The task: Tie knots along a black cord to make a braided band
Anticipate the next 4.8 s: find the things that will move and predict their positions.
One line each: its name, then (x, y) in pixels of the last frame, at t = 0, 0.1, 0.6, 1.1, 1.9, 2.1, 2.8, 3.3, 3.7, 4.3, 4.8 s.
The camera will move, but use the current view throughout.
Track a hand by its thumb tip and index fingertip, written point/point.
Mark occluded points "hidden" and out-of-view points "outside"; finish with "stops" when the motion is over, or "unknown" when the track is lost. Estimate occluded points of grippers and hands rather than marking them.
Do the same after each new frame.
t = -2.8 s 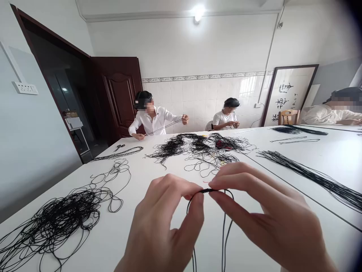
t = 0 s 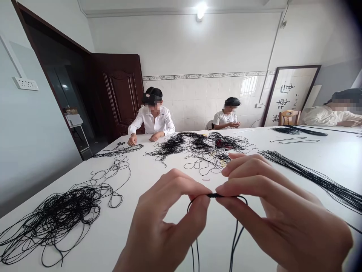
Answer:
left hand: (197, 193)/(212, 200) (197, 195)/(213, 204) (194, 198)/(209, 207) (194, 198)/(210, 205) (188, 191)/(200, 198) (192, 193)/(203, 201) (189, 194)/(204, 201) (194, 198)/(205, 199) (188, 201)/(201, 207) (190, 199)/(203, 205) (191, 198)/(205, 203)
right hand: (222, 191)/(224, 199) (224, 195)/(225, 203) (222, 196)/(224, 200) (222, 195)/(225, 198) (221, 195)/(217, 179) (222, 195)/(218, 197) (221, 192)/(223, 198) (220, 193)/(223, 197) (218, 195)/(220, 199) stops

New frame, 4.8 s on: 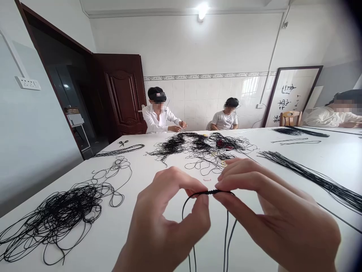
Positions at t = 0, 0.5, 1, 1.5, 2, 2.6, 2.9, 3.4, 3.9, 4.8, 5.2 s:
black knotted cord: (212, 192) (211, 191) (211, 192) (210, 192) (210, 193) (210, 192) (209, 192) (208, 193) (206, 195) (204, 195) (210, 191)
left hand: (193, 194)/(206, 198) (194, 197)/(205, 198) (194, 195)/(207, 199) (190, 197)/(202, 201) (191, 196)/(201, 200) (194, 198)/(203, 203) (197, 198)/(206, 201) (196, 196)/(207, 198) (198, 195)/(208, 197) (200, 193)/(206, 203) (195, 190)/(201, 204)

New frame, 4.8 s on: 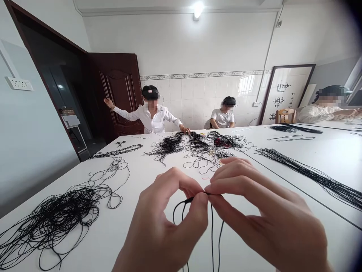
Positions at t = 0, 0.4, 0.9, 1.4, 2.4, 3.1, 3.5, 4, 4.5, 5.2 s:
black knotted cord: (198, 196) (204, 192) (206, 193) (205, 196) (203, 197) (203, 199) (204, 202) (202, 199) (204, 197) (205, 197)
left hand: (194, 194)/(199, 204) (189, 191)/(194, 206) (189, 193)/(197, 204) (184, 197)/(199, 202) (182, 200)/(193, 204) (182, 206)/(194, 212) (182, 206)/(191, 211) (186, 200)/(197, 203) stops

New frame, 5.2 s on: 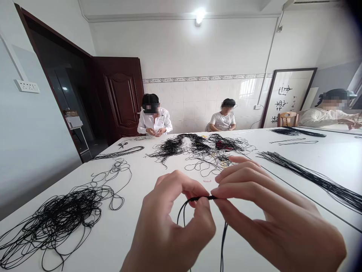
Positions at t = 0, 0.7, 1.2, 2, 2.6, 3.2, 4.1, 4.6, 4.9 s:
left hand: (192, 198)/(203, 204) (199, 190)/(205, 211) (193, 195)/(210, 200) (190, 197)/(203, 203) (186, 200)/(199, 205) (184, 202)/(197, 208) (192, 198)/(206, 206) (190, 196)/(205, 203) (192, 196)/(208, 206)
right hand: (219, 193)/(218, 202) (221, 191)/(220, 197) (220, 194)/(224, 201) (224, 192)/(225, 200) (222, 195)/(223, 203) (222, 195)/(222, 203) (217, 196)/(218, 203) (218, 195)/(218, 202) (218, 192)/(216, 197)

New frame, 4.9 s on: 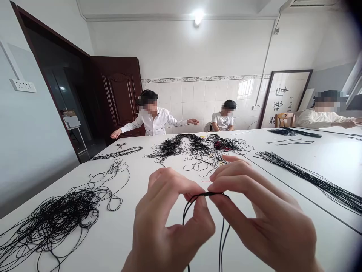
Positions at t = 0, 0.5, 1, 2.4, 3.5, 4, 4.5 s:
left hand: (189, 195)/(204, 204) (182, 194)/(198, 200) (187, 197)/(200, 202) (186, 192)/(197, 200) (185, 188)/(195, 194) (191, 186)/(203, 196) (193, 193)/(205, 196)

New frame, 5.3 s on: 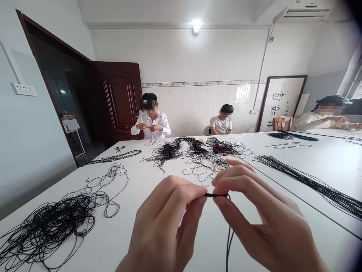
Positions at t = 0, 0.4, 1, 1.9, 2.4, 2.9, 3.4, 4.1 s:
black knotted cord: (210, 195) (210, 197) (227, 204) (228, 204) (213, 196) (214, 201) (212, 200) (210, 194)
left hand: (191, 197)/(208, 200) (194, 199)/(210, 203) (199, 219)/(222, 213) (208, 203)/(224, 206) (201, 197)/(212, 198) (200, 203)/(214, 204) (203, 200)/(209, 205) (199, 197)/(206, 207)
right hand: (220, 197)/(219, 201) (221, 198)/(221, 205) (231, 199)/(236, 204) (233, 195)/(235, 210) (219, 195)/(220, 200) (222, 198)/(219, 206) (223, 198)/(219, 207) (218, 196)/(217, 201)

